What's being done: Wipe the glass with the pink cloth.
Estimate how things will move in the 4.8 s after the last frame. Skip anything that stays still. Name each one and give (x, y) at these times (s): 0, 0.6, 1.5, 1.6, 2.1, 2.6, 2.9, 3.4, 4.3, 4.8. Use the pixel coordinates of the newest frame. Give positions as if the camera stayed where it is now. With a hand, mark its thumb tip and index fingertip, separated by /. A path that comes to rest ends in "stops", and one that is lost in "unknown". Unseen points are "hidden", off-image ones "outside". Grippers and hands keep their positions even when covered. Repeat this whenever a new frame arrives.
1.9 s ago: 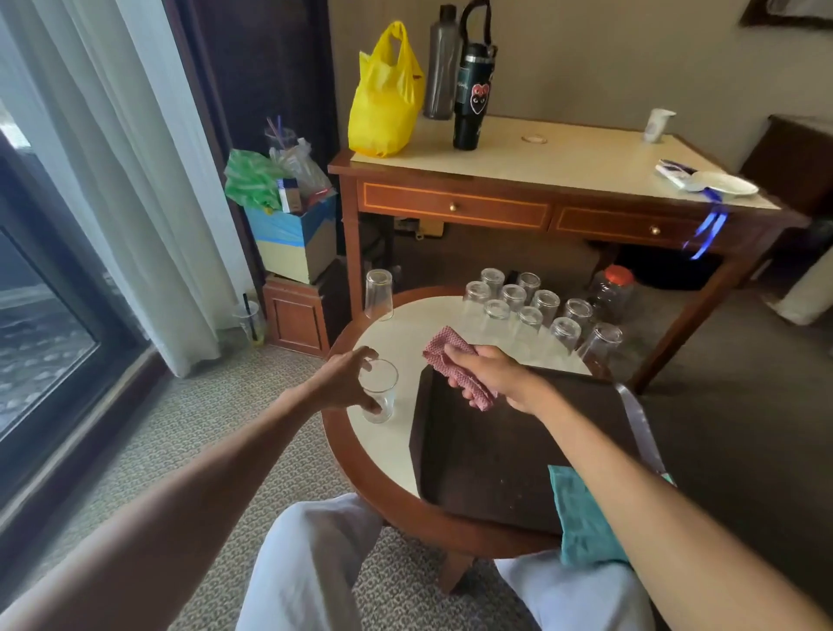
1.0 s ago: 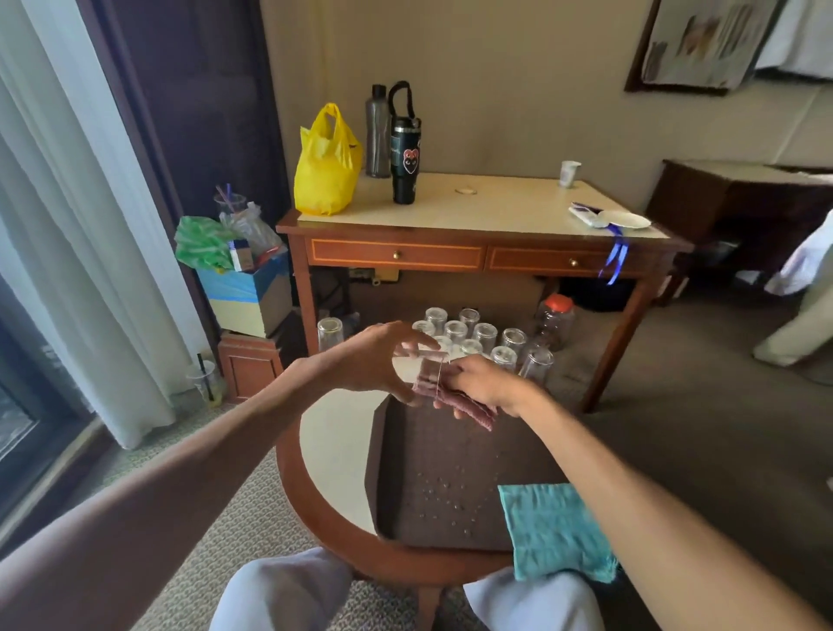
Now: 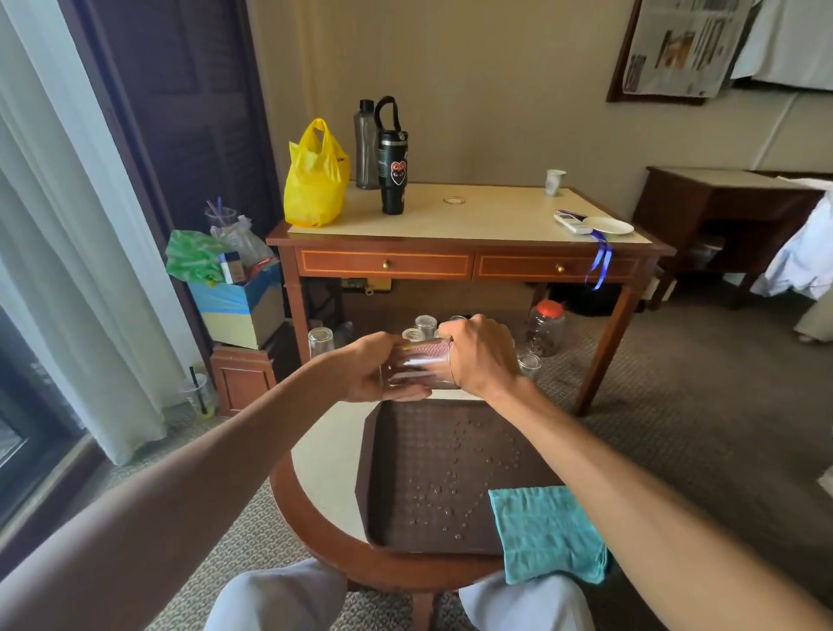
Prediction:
pink cloth: (423, 362) (432, 353) (422, 336) (417, 336) (420, 343) (416, 330) (409, 335) (408, 335) (409, 340) (400, 333)
clear drinking glass: (419, 363) (439, 341) (418, 336) (414, 338) (426, 332) (419, 327) (415, 325) (408, 331) (415, 329) (405, 320)
left hand: (405, 344)/(424, 361) (415, 293)/(422, 316) (407, 297)/(417, 320) (413, 305)/(425, 328) (408, 292)/(409, 308) (398, 294)/(409, 316) (396, 287)/(403, 309) (396, 284)/(399, 311) (395, 277)/(402, 306) (389, 272)/(396, 289)
right hand: (460, 344)/(455, 355) (425, 335)/(431, 368) (462, 321)/(453, 336) (459, 317)/(453, 331) (411, 340)/(424, 372) (435, 324)/(443, 333) (424, 334)/(431, 354) (423, 338)/(433, 337) (404, 328)/(420, 361) (402, 329)/(407, 356)

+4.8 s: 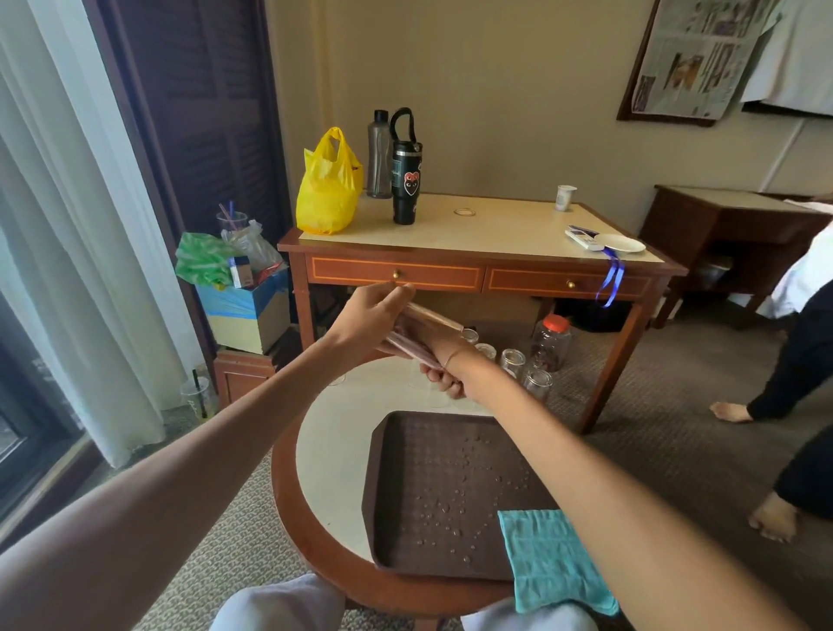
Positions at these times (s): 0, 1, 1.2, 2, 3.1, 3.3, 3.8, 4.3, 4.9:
pink cloth: (416, 347) (415, 350) (432, 354) (412, 321) (451, 326) (475, 327) (480, 343) (486, 335) (467, 336)
clear drinking glass: (426, 336) (385, 317) (356, 312) (361, 335) (355, 345) stops
clear drinking glass: hidden hidden hidden hidden (418, 354) (418, 354) (422, 361) (405, 342) (423, 321)
left hand: (410, 285)/(414, 303) (366, 276)/(372, 294) (340, 280)/(340, 303) (373, 326)/(359, 314) (381, 322)/(375, 312) (408, 343)/(413, 326) (425, 366)/(416, 341) (411, 335)/(398, 318) (423, 301)/(414, 297)
right hand: (418, 344)/(423, 372) (408, 328)/(408, 357) (429, 335)/(423, 347) (416, 313)/(412, 318) (443, 299)/(439, 322) (464, 305)/(462, 323) (488, 320)/(482, 345) (497, 309)/(490, 332) (473, 295)/(472, 314)

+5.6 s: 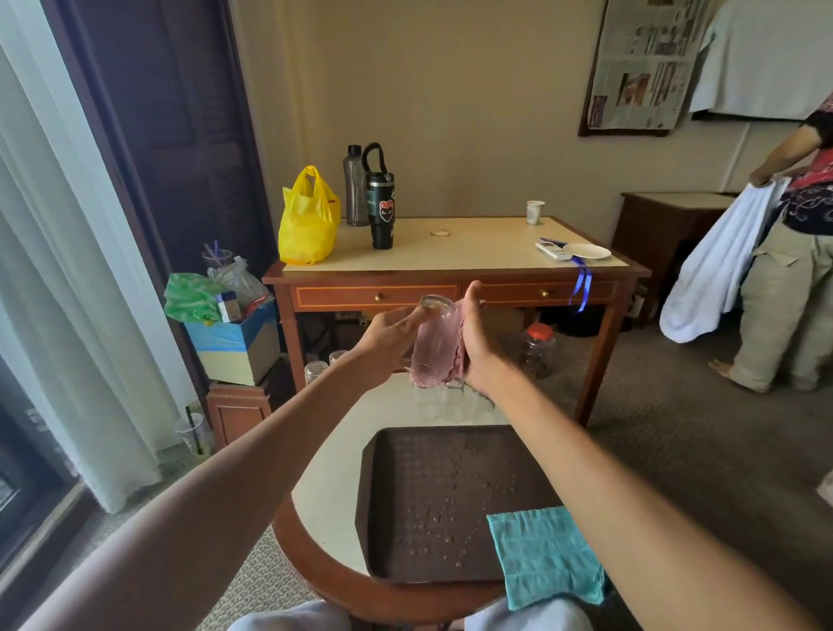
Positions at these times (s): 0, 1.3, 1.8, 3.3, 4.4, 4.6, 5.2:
pink cloth: (442, 347) (445, 327) (450, 319) (446, 305) (445, 323) (423, 347) (434, 339)
clear drinking glass: (433, 338) (430, 324) (434, 314) (430, 310) (433, 309) (417, 313) (426, 329)
left hand: (439, 307)/(439, 316) (437, 302)/(427, 316) (437, 297)/(425, 317) (433, 266)/(432, 282) (440, 261)/(431, 275) (408, 271)/(423, 291) (424, 291)/(423, 302)
right hand: (472, 285)/(441, 311) (463, 300)/(431, 304) (453, 270)/(422, 294) (456, 253)/(419, 276) (461, 264)/(416, 285) (438, 295)/(406, 323) (451, 286)/(407, 320)

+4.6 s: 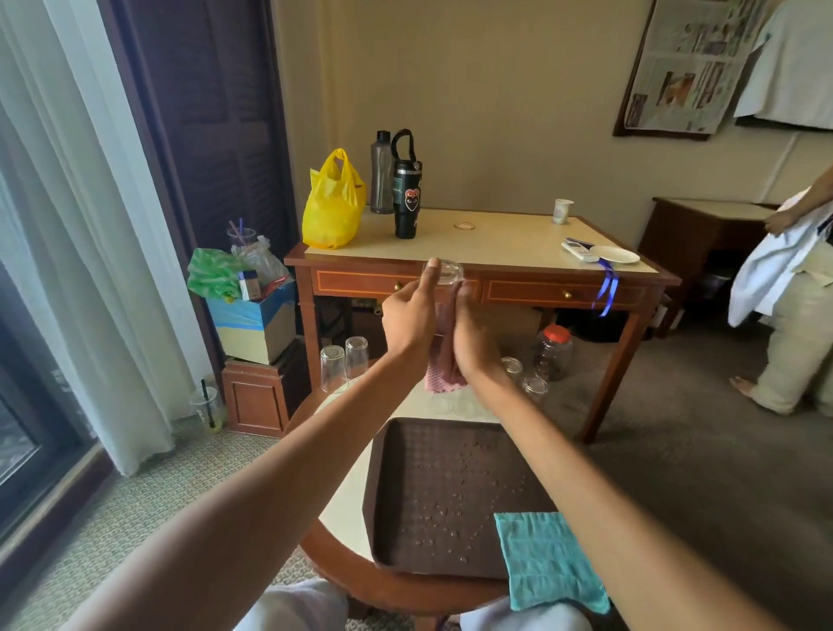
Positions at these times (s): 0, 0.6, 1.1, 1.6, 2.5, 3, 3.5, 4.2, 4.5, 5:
pink cloth: (446, 341) (458, 333) (445, 302) (459, 314) (464, 313) (437, 323) (468, 302) (465, 298) (458, 328) (461, 291)
clear drinking glass: (444, 306) (453, 321) (433, 315) (446, 295) (450, 302) (435, 298) (451, 285) (451, 305) (448, 292) (452, 297)
left hand: (438, 262)/(451, 283) (454, 283)/(451, 294) (419, 281)/(447, 301) (444, 244)/(439, 259) (447, 245)/(451, 274) (418, 261)/(429, 271) (461, 237)/(452, 251) (448, 263)/(455, 274) (449, 241)/(446, 266) (442, 260)/(457, 275)
right hand: (467, 288)/(431, 314) (480, 280)/(432, 312) (446, 253)/(432, 277) (472, 255)/(420, 279) (480, 257)/(429, 281) (435, 273)/(419, 292) (481, 247)/(429, 265) (475, 246)/(443, 271) (473, 274)/(431, 296) (473, 238)/(441, 266)

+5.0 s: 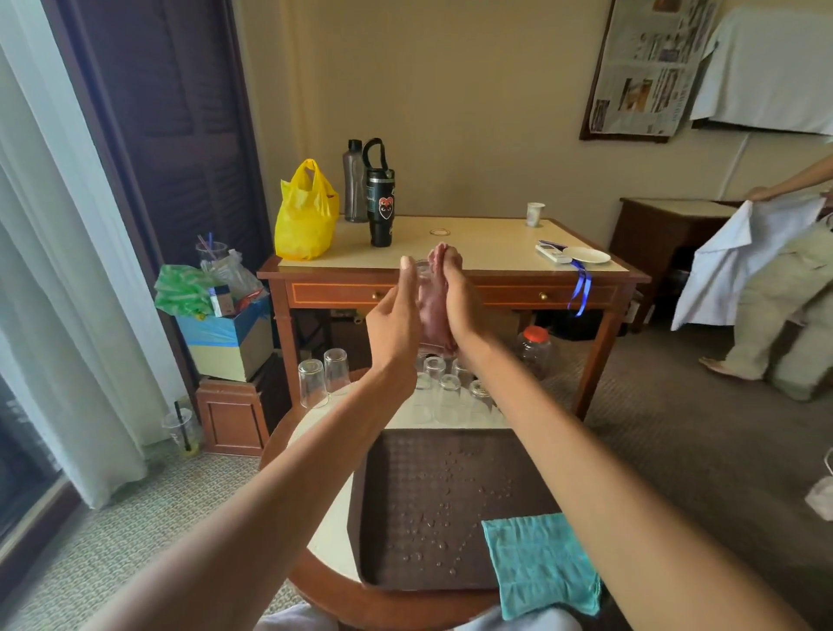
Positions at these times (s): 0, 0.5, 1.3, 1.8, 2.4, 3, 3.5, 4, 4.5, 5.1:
pink cloth: (436, 299) (418, 348) (418, 340) (438, 320) (441, 318) (434, 330) (413, 358) (452, 332) (444, 356) (471, 372)
clear drinking glass: (427, 306) (418, 300) (410, 296) (424, 301) (429, 318) (422, 326) (408, 318) (437, 351) (416, 354) (431, 350)
left hand: (416, 268)/(432, 283) (418, 261)/(418, 278) (394, 260)/(394, 280) (425, 261)/(426, 289) (429, 283)/(434, 302) (405, 296)/(422, 311) (389, 287)/(398, 307) (454, 347)/(443, 344) (430, 320)/(428, 342) (442, 325)/(423, 331)
right hand: (446, 245)/(415, 275) (428, 289)/(410, 315) (420, 280)/(406, 310) (450, 262)/(406, 299) (456, 266)/(425, 300) (436, 280)/(420, 303) (412, 296)/(400, 318) (472, 289)/(439, 316) (458, 307)/(427, 337) (448, 322)/(427, 352)

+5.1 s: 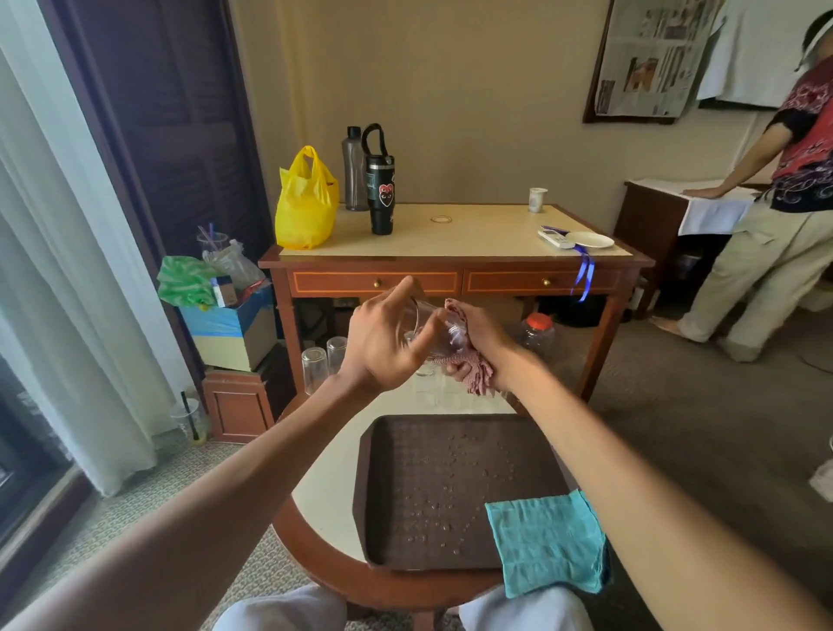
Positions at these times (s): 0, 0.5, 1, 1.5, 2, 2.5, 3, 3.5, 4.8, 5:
pink cloth: (471, 354) (467, 357) (422, 349) (426, 367) (432, 424) (426, 440) (420, 443) (411, 433) (412, 424) (408, 422)
clear drinking glass: (429, 330) (418, 331) (394, 315) (373, 317) (323, 434) (322, 467) stops
left hand: (441, 307)/(422, 313) (427, 301)/(414, 311) (391, 284)/(391, 304) (377, 287)/(362, 296) (344, 416)/(325, 401) (350, 453)/(325, 432) (392, 413)/(386, 434) (396, 394)/(397, 399) (384, 405)/(384, 402) (377, 401)/(388, 402)
right hand: (447, 305)/(427, 335) (429, 320)/(421, 357) (448, 293)/(421, 324) (436, 319)/(419, 338) (408, 394)/(416, 401) (413, 402)/(410, 415) (421, 400)/(393, 418) (408, 440)/(411, 416) (426, 416)/(430, 422) (423, 416)/(419, 415)

